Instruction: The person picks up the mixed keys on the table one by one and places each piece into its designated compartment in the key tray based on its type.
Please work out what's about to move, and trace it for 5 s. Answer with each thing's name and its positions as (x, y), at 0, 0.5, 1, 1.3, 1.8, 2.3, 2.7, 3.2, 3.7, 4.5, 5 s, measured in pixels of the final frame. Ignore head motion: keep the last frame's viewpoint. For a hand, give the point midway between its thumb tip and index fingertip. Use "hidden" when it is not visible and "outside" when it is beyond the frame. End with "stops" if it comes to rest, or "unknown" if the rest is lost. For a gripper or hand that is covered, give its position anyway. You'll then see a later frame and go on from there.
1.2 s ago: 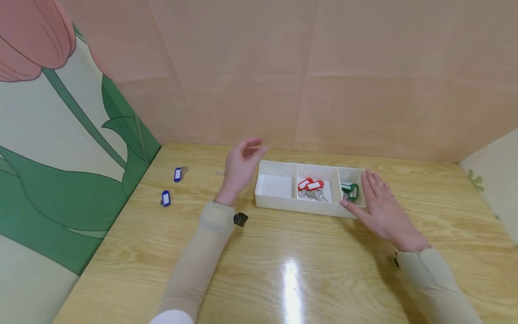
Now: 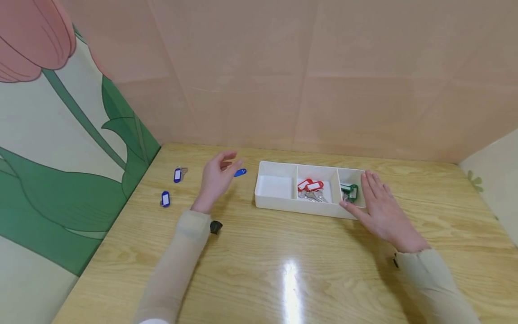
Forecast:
left hand: (249, 156) (247, 164) (246, 163) (248, 160) (251, 165) (251, 173) (253, 178) (253, 177) (252, 176) (249, 171) (249, 167)

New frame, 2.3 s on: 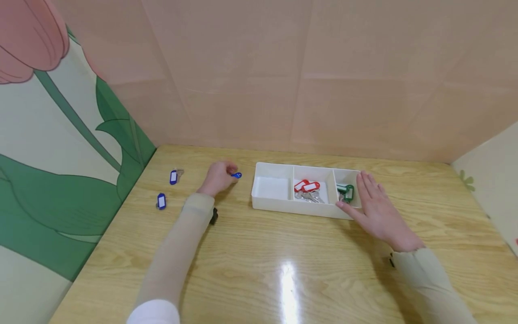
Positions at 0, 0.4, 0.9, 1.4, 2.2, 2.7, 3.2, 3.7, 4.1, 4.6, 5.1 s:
key with blue tag: (236, 176) (238, 178) (239, 179) (237, 179) (234, 176) (235, 173) (237, 168) (240, 166) (241, 163) (243, 161) (245, 157)
left hand: (247, 174) (250, 179) (250, 178) (249, 177) (246, 172) (246, 168) (248, 163) (249, 160) (249, 158) (251, 155) (253, 152)

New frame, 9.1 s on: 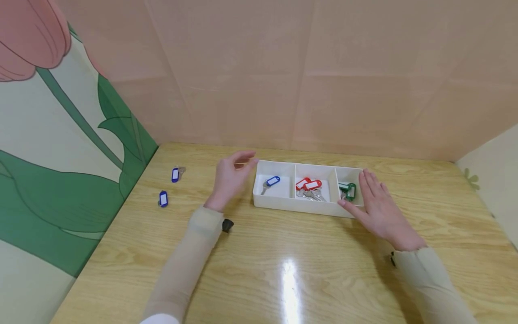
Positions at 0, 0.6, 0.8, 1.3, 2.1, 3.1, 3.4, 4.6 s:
left hand: (265, 156) (256, 155) (253, 156) (242, 158) (228, 164) (206, 173) (197, 176) (172, 189)

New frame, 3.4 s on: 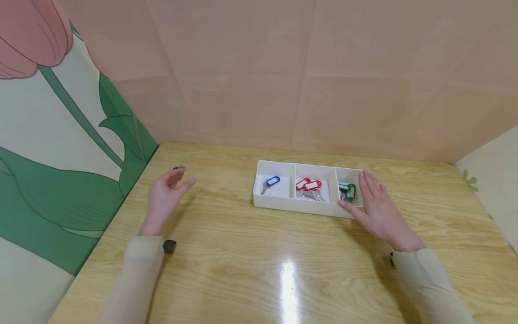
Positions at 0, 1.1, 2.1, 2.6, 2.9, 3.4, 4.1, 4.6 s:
key with dark blue tag: (164, 198) (164, 198) (170, 194) (177, 196) (179, 198) (182, 193) (182, 183) (181, 180)
left hand: (198, 175) (172, 188) (178, 196) (182, 195) (187, 198) (188, 192) (187, 182) (187, 176)

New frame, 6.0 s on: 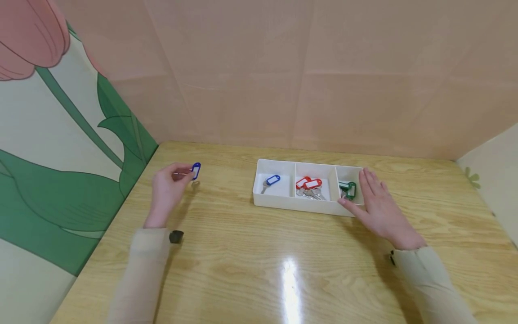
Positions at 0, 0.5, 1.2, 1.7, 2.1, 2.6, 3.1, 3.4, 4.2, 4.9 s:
key with dark blue tag: (195, 173) (202, 173) (204, 172) (205, 171) (210, 170) (217, 168) (222, 166) (225, 163) (242, 158) (262, 160)
left hand: (203, 170) (208, 169) (211, 169) (212, 168) (217, 166) (225, 165) (230, 162) (233, 160) (249, 155) (269, 156)

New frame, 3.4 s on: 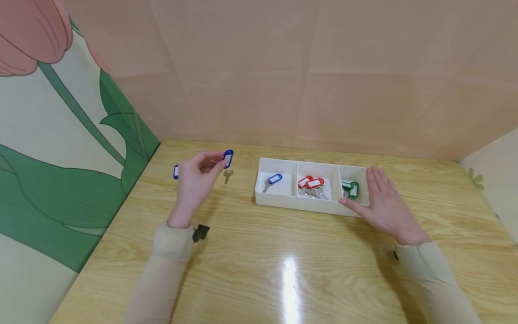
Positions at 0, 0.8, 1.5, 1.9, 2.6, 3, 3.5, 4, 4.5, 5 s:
key with dark blue tag: (227, 162) (244, 157) (264, 159) (272, 160) (276, 166) (276, 171) (276, 175) (278, 180) stops
left hand: (235, 159) (251, 153) (272, 155) (281, 156) (284, 161) (284, 167) (285, 171) (285, 164) (275, 161) (262, 162)

